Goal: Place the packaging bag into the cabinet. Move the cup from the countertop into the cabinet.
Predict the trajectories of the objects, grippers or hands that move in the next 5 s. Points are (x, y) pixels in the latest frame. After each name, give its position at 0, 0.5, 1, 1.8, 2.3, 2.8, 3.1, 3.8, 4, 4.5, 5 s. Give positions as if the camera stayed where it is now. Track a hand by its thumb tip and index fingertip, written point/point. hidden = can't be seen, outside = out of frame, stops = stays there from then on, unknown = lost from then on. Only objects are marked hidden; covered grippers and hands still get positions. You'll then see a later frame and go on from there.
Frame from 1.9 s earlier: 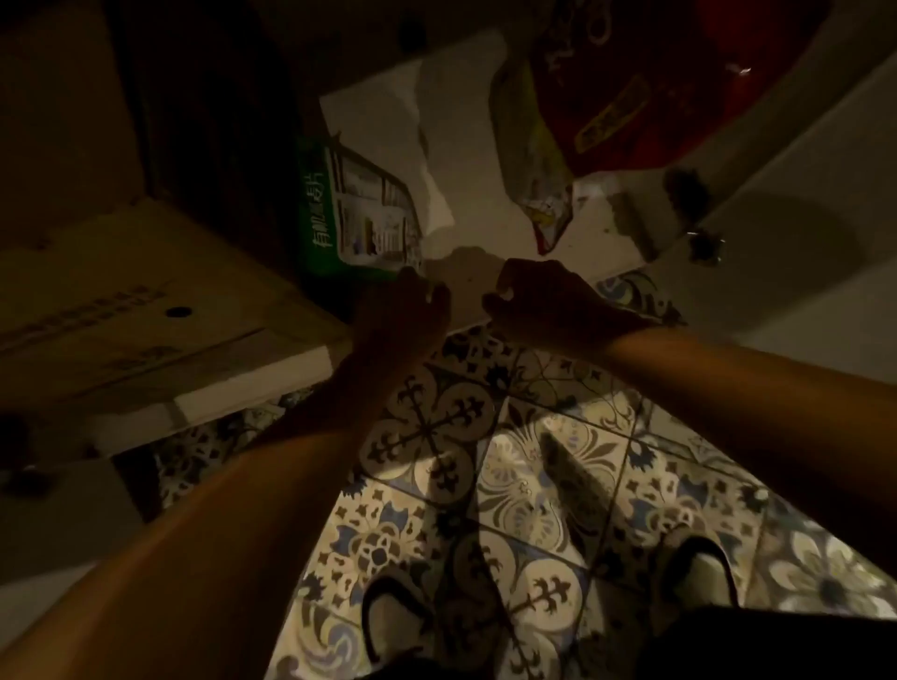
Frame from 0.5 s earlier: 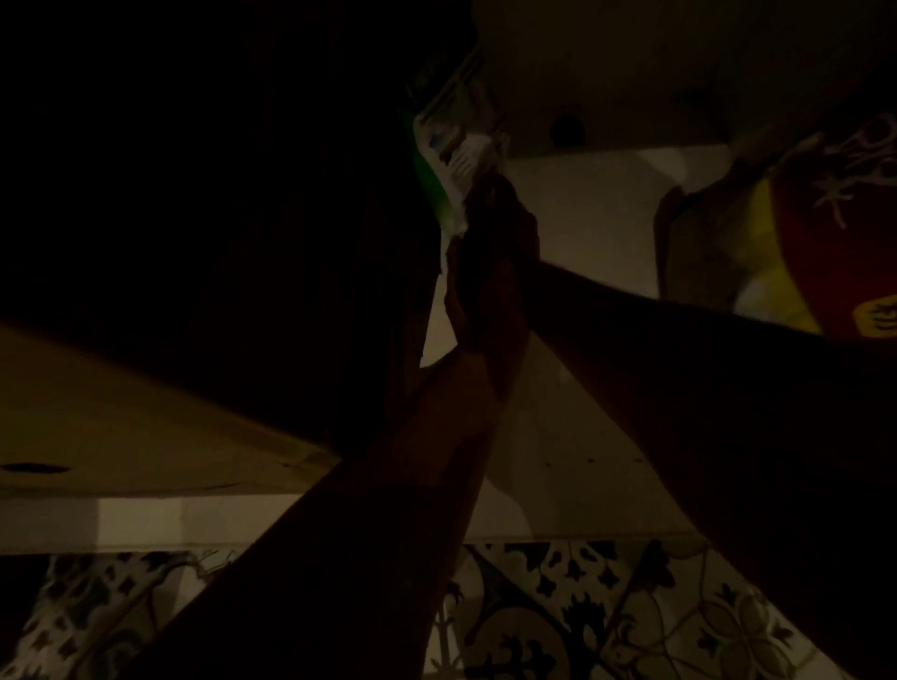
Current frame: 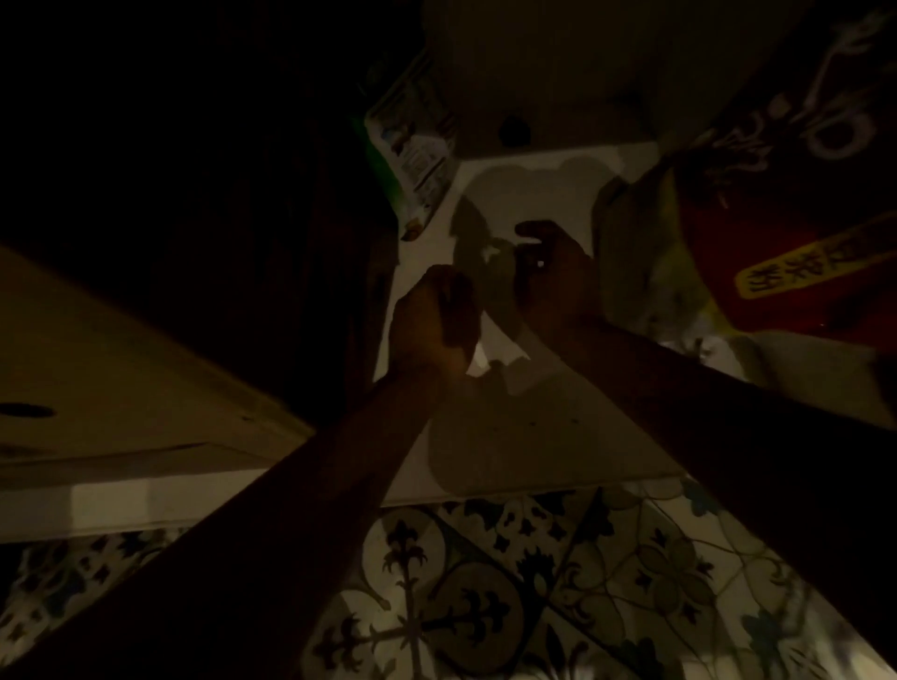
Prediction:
large red packaging bag: (785, 210) (824, 210) (827, 179) (753, 115) (701, 69) (683, 147) (683, 147) hidden hidden hidden hidden
right hand: (536, 256)/(532, 232) (730, 323)/(749, 330) (702, 266)/(703, 279) unknown

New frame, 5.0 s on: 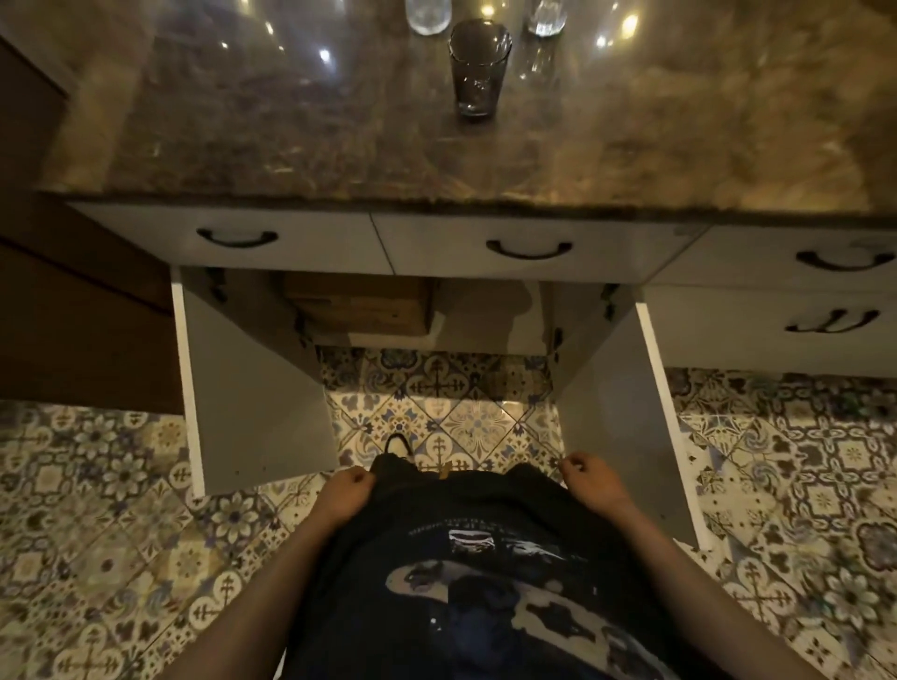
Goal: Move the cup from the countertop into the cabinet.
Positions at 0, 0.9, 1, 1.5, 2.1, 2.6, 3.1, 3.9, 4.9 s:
dark smoked glass: (479, 67) (479, 67) (479, 67) (476, 65) (508, 64) (592, 71) (603, 84) stops
short clear glass: (547, 17) (547, 17) (547, 17) (547, 17) (598, 32) (669, 119) (669, 112) (677, 107) (677, 107)
tall frosted glass: (428, 15) (428, 15) (428, 15) (428, 15) (428, 15) (428, 15) (428, 15) outside (316, 83)
left hand: (370, 476)/(373, 496) (434, 150)/(430, 141) (438, 124)/(422, 94) (490, 91)/(471, 30) (523, 89)/(505, 33) (610, 92)/(595, 40) (609, 107)/(598, 46) outside (321, 61)/(288, 17)
right hand: (562, 462)/(561, 472) (534, 136)/(519, 154) (535, 123)/(522, 135) outside (573, 8)/outside (648, 91)/(700, 53) (653, 81)/(726, 23) outside (316, 128)/(336, 68)

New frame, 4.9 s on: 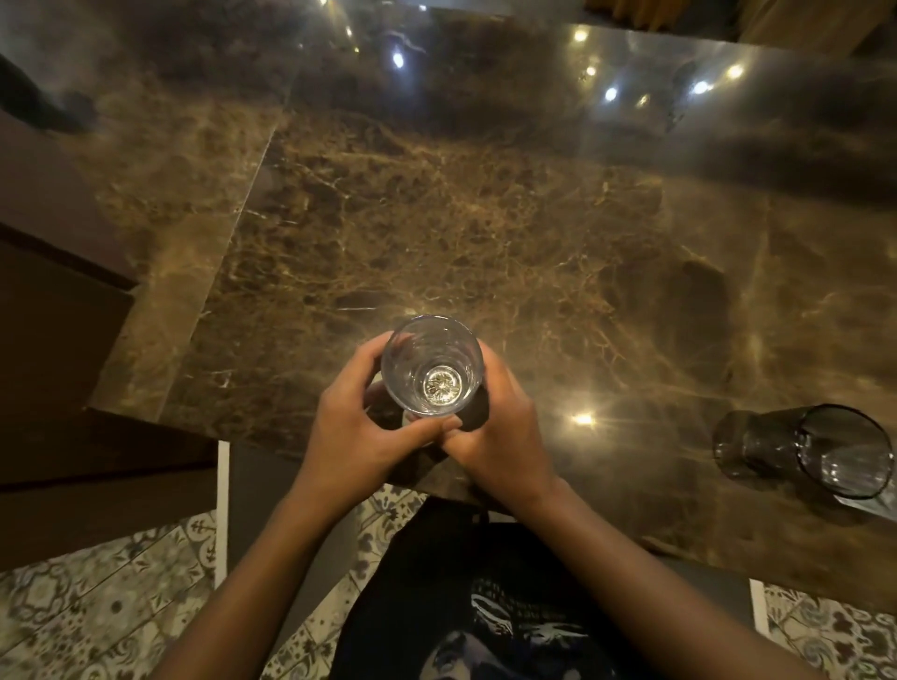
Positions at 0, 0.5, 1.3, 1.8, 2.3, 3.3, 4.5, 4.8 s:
dark smoked glass: (820, 449) (820, 449) (820, 449) (817, 444) (811, 475) outside (509, 502) (504, 459)
short clear glass: (872, 491) (872, 491) (872, 491) outside outside outside (559, 503) (556, 465)
left hand: (458, 424)/(420, 332) (494, 440)/(422, 301) (865, 521)/(834, 355) (847, 515)/(824, 389) (838, 543)/(821, 428) outside/(508, 651) (518, 522)/(514, 484) (516, 472)/(504, 448)
right hand: (424, 423)/(459, 343) (437, 440)/(508, 333) outside (854, 500)/outside (862, 520)/outside outside (542, 511)/(563, 482) (541, 470)/(567, 446)

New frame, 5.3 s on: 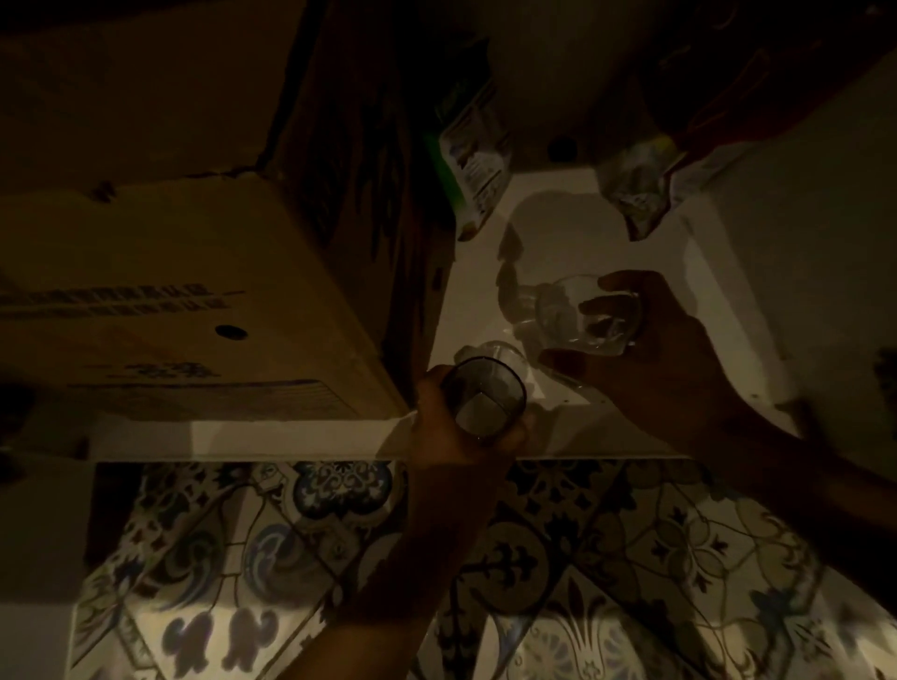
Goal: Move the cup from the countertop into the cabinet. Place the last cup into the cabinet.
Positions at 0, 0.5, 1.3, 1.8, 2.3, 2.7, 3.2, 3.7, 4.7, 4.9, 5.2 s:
dark smoked glass: (484, 398) (469, 390) (457, 368) (454, 356) (451, 343) (440, 346) stops
short clear glass: (586, 317) (487, 301) (449, 296) (447, 284) stops
left hand: (531, 422)/(469, 366) (514, 414)/(459, 371) (496, 377)/(441, 362) unknown
right hand: (548, 365)/(589, 290) (467, 343)/(488, 274) (445, 337)/(458, 257) unknown

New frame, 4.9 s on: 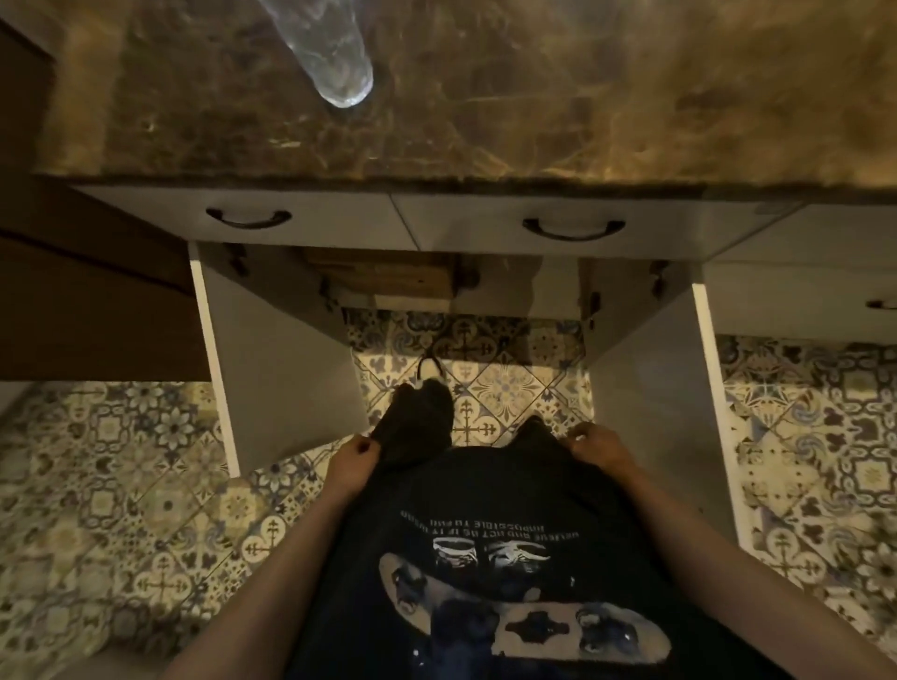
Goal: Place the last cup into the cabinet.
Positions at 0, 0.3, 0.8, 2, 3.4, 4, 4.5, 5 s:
tall frosted glass: (322, 49) (322, 49) (322, 49) (376, 84) (524, 369) (543, 318) (560, 280) (571, 269)
left hand: (377, 444)/(381, 457) (358, 379)/(361, 386) (303, 122)/(312, 140) (374, 142)/(337, 33) (519, 398)/(524, 342) (536, 340)/(542, 315) (515, 304)/(512, 283) (508, 310)/(512, 293)
right hand: (561, 440)/(570, 440) (524, 386)/(536, 393) (346, 132)/(348, 136) (297, 79)/(374, 7) (494, 377)/(534, 349) (529, 327)/(540, 318) (545, 284)/(567, 277) (554, 269)/(584, 262)

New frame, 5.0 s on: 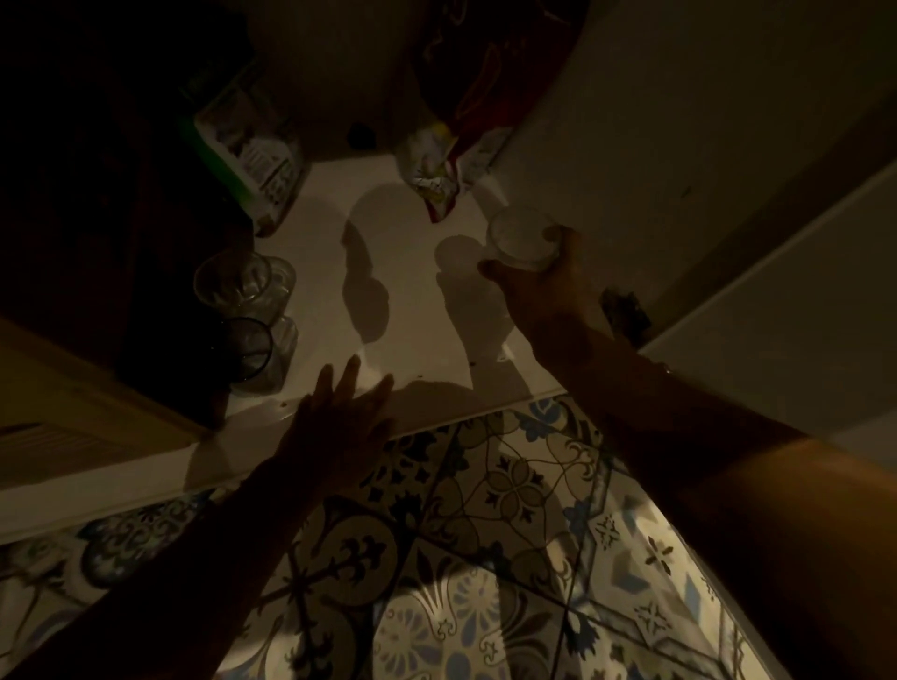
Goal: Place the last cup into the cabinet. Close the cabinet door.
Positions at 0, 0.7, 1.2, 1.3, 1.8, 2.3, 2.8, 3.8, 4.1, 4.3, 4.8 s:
tall frosted glass: (523, 250) (539, 236) (539, 238) (540, 236) (529, 241) hidden hidden hidden hidden hidden hidden
left hand: (389, 419)/(387, 372) (404, 429)/(392, 372) (418, 441)/(392, 372) (415, 443)/(396, 373) (412, 433)/(391, 375) outside unknown
right hand: (480, 260)/(546, 229) (499, 241)/(562, 229) (491, 251)/(569, 245) (494, 242)/(570, 241) (444, 295)/(490, 271) outside unknown

